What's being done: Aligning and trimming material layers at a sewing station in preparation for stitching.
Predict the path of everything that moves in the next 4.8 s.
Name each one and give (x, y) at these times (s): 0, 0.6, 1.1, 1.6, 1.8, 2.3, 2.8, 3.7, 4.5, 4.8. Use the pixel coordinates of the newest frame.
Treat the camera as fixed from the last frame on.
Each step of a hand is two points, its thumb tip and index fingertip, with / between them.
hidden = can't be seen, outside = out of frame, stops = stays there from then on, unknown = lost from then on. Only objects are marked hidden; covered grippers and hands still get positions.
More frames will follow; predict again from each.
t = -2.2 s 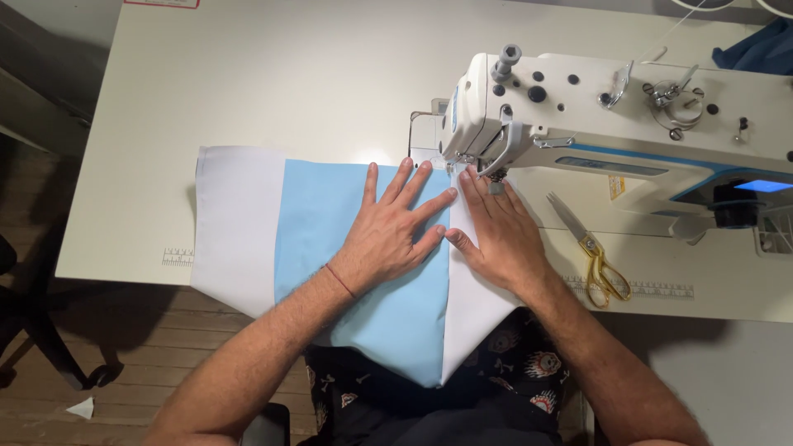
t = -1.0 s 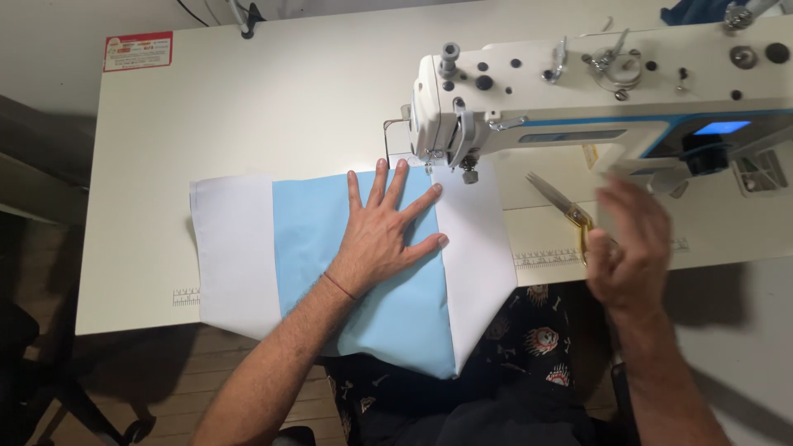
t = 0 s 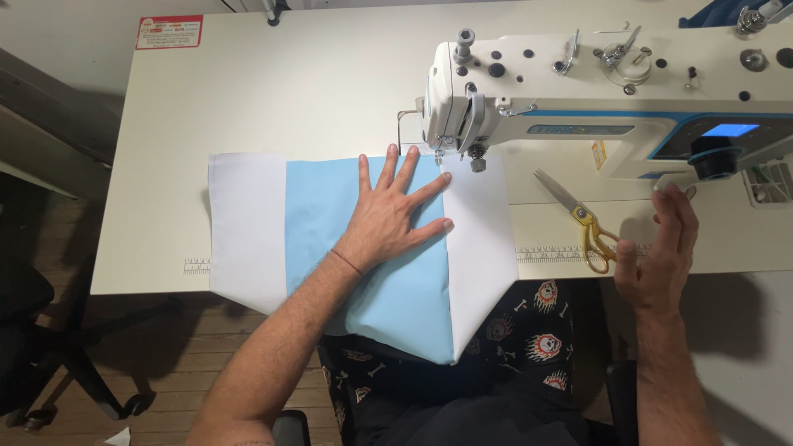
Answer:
light blue and white fabric panel with black section: (364, 245) (366, 245) (366, 245) (364, 242) (364, 241) (365, 236) (366, 227) (363, 213) (362, 205) (363, 199)
left hand: (450, 224)/(450, 176) (451, 225)/(452, 176) (454, 227)/(451, 179) (446, 234)/(397, 158) (445, 236)/(395, 154) (445, 231)/(396, 148) (445, 221)/(394, 139) (439, 209)/(392, 126) (437, 194)/(390, 114) (434, 194)/(387, 106)
right hand: (625, 239)/(658, 194) (641, 217)/(639, 197) (543, 258)/(564, 202) (445, 258)/(474, 199) (444, 255)/(474, 196) (444, 249)/(476, 190) (443, 242)/(477, 184) (444, 222)/(474, 172) (453, 203)/(481, 174) (457, 197)/(479, 173)

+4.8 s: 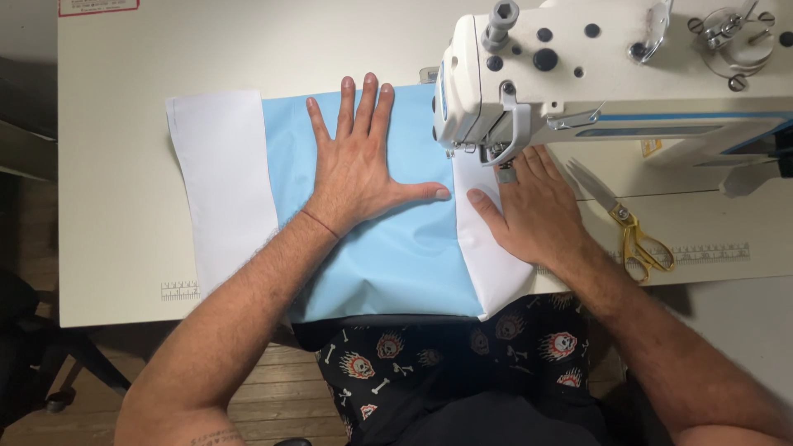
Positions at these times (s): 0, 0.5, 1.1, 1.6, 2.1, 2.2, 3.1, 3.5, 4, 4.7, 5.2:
light blue and white fabric panel with black section: (362, 202) (362, 197) (362, 190) (360, 181) (353, 184) stops
left hand: (446, 197)/(384, 85) (444, 189)/(383, 77) (439, 175)/(382, 69) (435, 166)/(387, 58) (433, 178)/(416, 113) (433, 204)/(438, 158) (385, 216)/(405, 194) (443, 211)/(447, 163) (440, 212)/(440, 157) (430, 197)/(432, 166) (429, 198)/(429, 161)
right hand: (473, 196)/(498, 161) (471, 189)/(498, 167) (475, 177)/(505, 180) (474, 173)/(489, 169) (470, 196)/(497, 175) (467, 215)/(455, 178) (473, 236)/(473, 178) (471, 236)/(454, 181) (478, 240)/(468, 183) stops

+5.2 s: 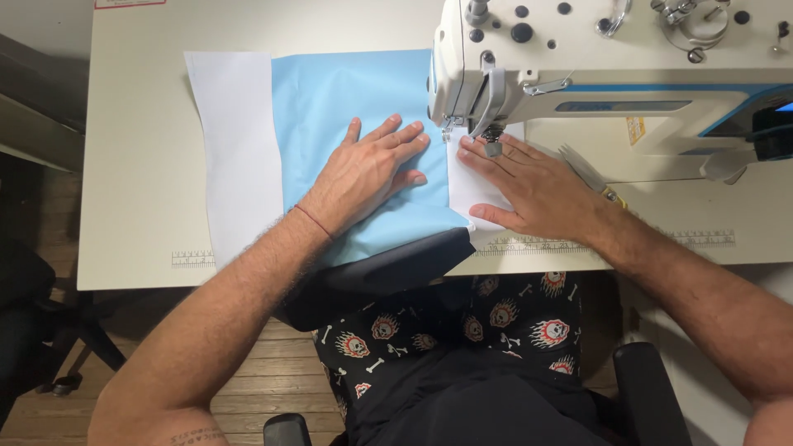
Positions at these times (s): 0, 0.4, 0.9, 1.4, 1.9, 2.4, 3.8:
light blue and white fabric panel with black section: (357, 165) (360, 157) (358, 146) (359, 136) (359, 133) (360, 122) (395, 175)
left hand: (426, 176)/(428, 142) (425, 169)/(426, 135) (422, 159)/(424, 122) (415, 154)/(420, 113) (416, 147)/(422, 105) (418, 137)/(422, 96) unknown
right hand: (471, 214)/(459, 158) (474, 206)/(476, 155) (473, 198)/(480, 154) (477, 189)/(531, 181) (475, 181)/(532, 185) (484, 172)/(522, 179) (477, 223)/(503, 189)

